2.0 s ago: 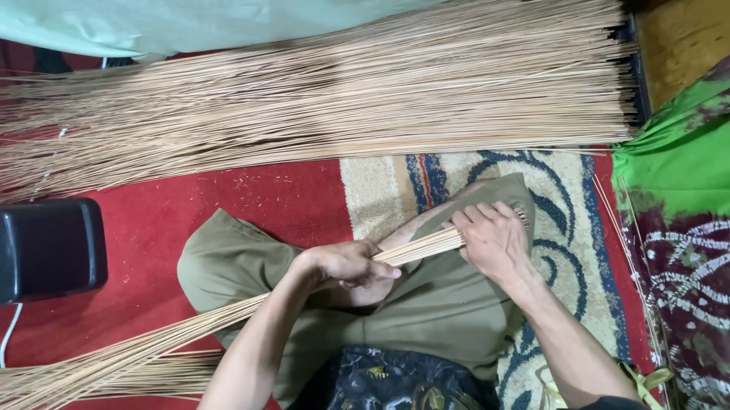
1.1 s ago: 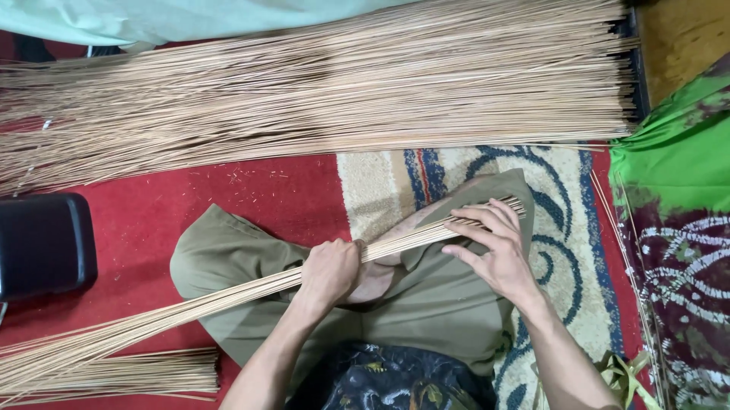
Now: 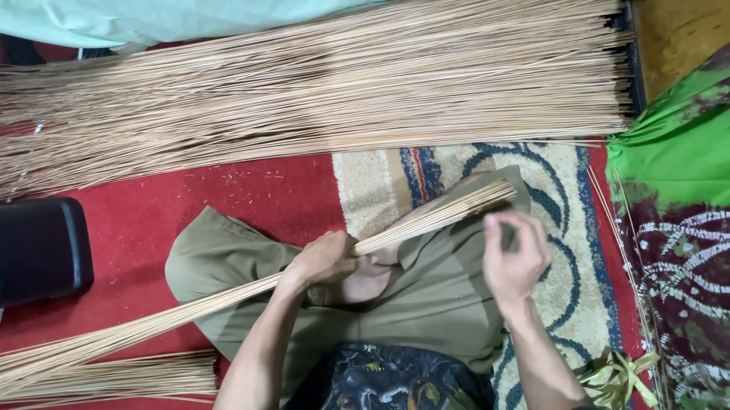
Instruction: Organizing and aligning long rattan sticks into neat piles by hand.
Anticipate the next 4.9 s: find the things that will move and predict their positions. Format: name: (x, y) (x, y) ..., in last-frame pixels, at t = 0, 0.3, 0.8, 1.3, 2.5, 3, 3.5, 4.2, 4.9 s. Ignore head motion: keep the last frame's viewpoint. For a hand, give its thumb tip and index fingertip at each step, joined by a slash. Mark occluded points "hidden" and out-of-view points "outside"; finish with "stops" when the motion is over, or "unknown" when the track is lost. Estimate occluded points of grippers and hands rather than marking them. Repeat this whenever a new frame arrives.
bundle of rattan sticks: (260, 287) (262, 284) (252, 290) (265, 285) (260, 288) (263, 284) (279, 282) (310, 318) (192, 354)
left hand: (357, 268)/(348, 261) (367, 247)/(332, 258) (349, 246)/(337, 257) (352, 248)/(341, 250) (339, 237)/(332, 236) (343, 239)/(333, 242) (359, 248)/(348, 249) (404, 283)/(394, 277) (265, 294)/(261, 298)
right hand: (489, 217)/(493, 217) (428, 305)/(431, 262) (485, 242)/(491, 209) (449, 229)/(453, 230) (362, 249)/(368, 208) (504, 202)/(533, 180) (576, 280)/(597, 263) (416, 264)/(422, 265) (382, 225)/(402, 235)

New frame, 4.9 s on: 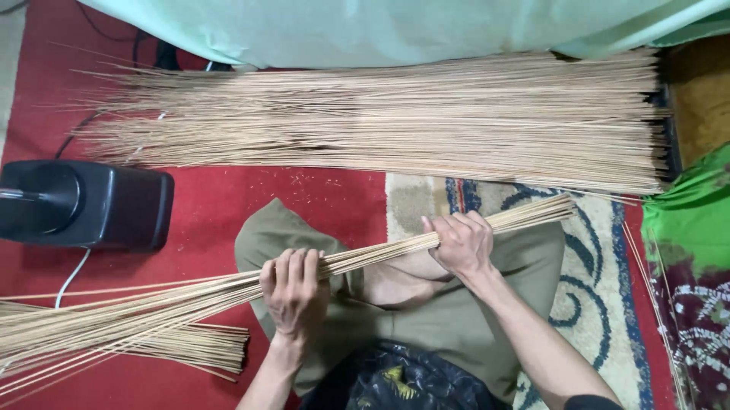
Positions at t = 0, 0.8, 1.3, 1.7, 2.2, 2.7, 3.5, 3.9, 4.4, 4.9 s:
bundle of rattan sticks: (251, 286) (211, 131) (419, 15) (537, 21) (559, 59) (503, 67) (426, 57) (235, 101) outside outside
left hand: (320, 249)/(316, 252) (380, 168)/(390, 204) (425, 147)/(421, 192) (449, 174)/(444, 189) (430, 194)/(427, 201) (419, 205)/(414, 211) (399, 201)/(381, 231) (337, 233)/(328, 253) (150, 339)/(157, 380) (130, 388)/outside
right hand: (425, 219)/(440, 234) (384, 210)/(400, 221) (376, 197)/(373, 179) (377, 196)/(374, 180) (410, 201)/(409, 192) (421, 214)/(420, 209) (370, 235)/(371, 237) (305, 266)/(310, 273) (260, 320)/(272, 318) (215, 372)/(205, 366)

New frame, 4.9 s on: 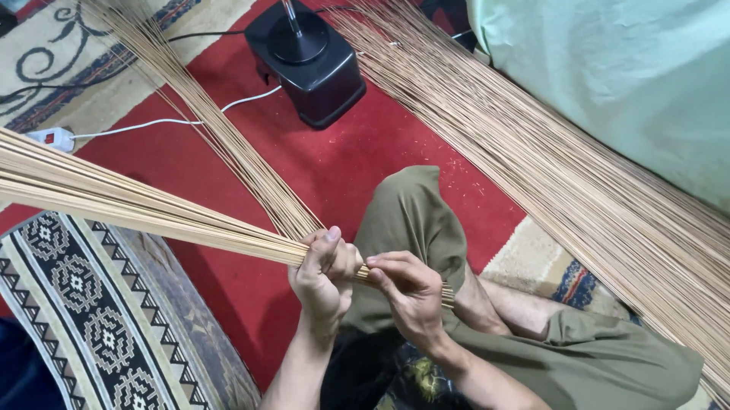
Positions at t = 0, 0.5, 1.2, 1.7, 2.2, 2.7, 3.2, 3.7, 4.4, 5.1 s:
bundle of rattan sticks: (200, 224) (224, 213) (244, 215) (213, 186) (211, 127) (222, 127) (213, 125) (217, 123) (217, 123) (219, 144)
left hand: (333, 234)/(320, 264) (326, 216)/(315, 248) (312, 201)/(302, 229) (295, 191)/(285, 217) (244, 152)/(247, 158) (301, 209)/(284, 214) (298, 214)/(273, 209) (298, 220)/(265, 213) (301, 218)/(281, 214) (387, 191)/(383, 199)
right hand: (372, 275)/(369, 264) (445, 223)/(438, 230) (496, 238)/(520, 233) (360, 291)/(372, 240) (300, 249)/(299, 233) (287, 237)/(296, 222) (305, 241)/(303, 219) (296, 259)/(299, 220) (306, 257)/(305, 220) (404, 222)/(406, 211)

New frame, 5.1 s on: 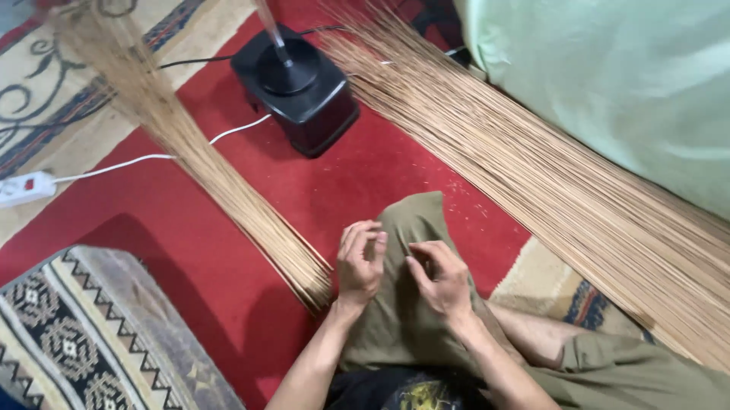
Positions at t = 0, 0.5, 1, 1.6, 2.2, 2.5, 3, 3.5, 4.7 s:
single rattan stick: hidden hidden hidden (533, 236) (427, 263) (392, 322) (441, 334) (443, 328) (442, 339)
left hand: (385, 232)/(383, 238) (504, 245)/(517, 226) (536, 215)/(555, 194) (540, 211)/(547, 210) (536, 304)/(544, 294) (480, 352)/(486, 339) (452, 327)/(457, 312) (468, 319)/(469, 294) (550, 224)/(558, 216)
right hand: (407, 260)/(408, 249) (584, 276)/(590, 265) (629, 271)/(639, 264) (637, 278)/(638, 277) (629, 362)/(637, 358) (585, 407)/(591, 401) outside outside/(588, 388) (622, 267)/(624, 265)

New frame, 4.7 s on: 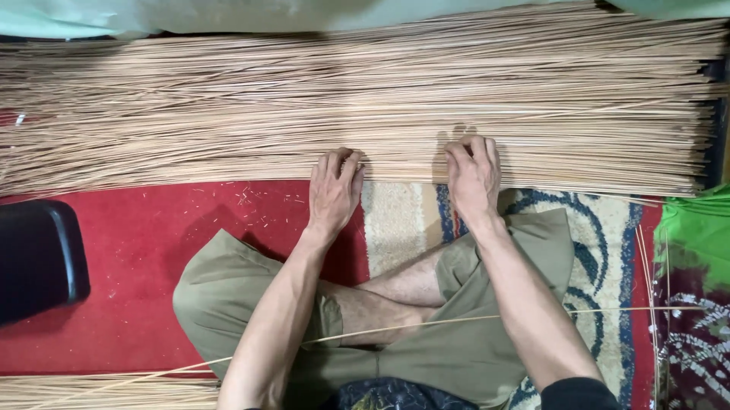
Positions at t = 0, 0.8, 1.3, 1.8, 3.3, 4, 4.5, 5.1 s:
single rattan stick: hidden hidden (388, 170) (374, 225) (379, 326) (383, 322) (381, 326) (370, 332)
left hand: (362, 167)/(361, 154) (357, 163)/(356, 155) (354, 162)/(356, 158) (367, 238)/(367, 231) (310, 351)/(305, 336) (334, 340)/(329, 329) (337, 340)/(327, 338) (332, 274)/(325, 269)
right hand: (446, 154)/(446, 151) (438, 162)/(443, 151) (437, 163)/(444, 156) (475, 186)/(476, 183) (500, 328)/(502, 317) (452, 330)/(450, 322) (458, 333)/(460, 324) (450, 279)/(445, 266)

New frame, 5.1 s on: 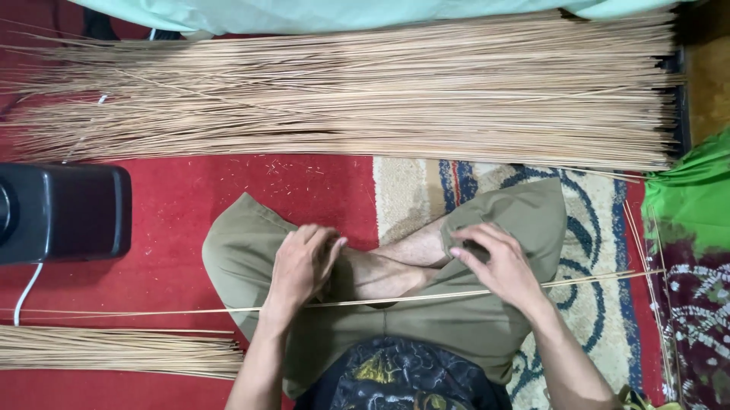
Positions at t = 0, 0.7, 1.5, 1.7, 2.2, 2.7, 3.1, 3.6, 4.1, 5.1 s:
single rattan stick: hidden hidden (363, 153) (374, 195) (370, 276) (378, 299) (378, 302) (372, 304) stops
left hand: (343, 241)/(336, 238) (336, 128)/(342, 116) (351, 154)/(357, 146) (356, 203)/(373, 188) (316, 300)/(308, 283) (318, 318)/(315, 309) (321, 312)/(317, 304) (358, 230)/(354, 225) (367, 173)/(366, 146) (364, 167)/(360, 162)
right hand: (456, 252)/(451, 239) (447, 131)/(447, 128) (468, 141)/(466, 137) (490, 172)/(486, 166) (523, 257)/(522, 244) (522, 308)/(522, 298) (511, 301)/(512, 292) (478, 228)/(478, 220) (458, 157)/(457, 149) (485, 157)/(483, 152)

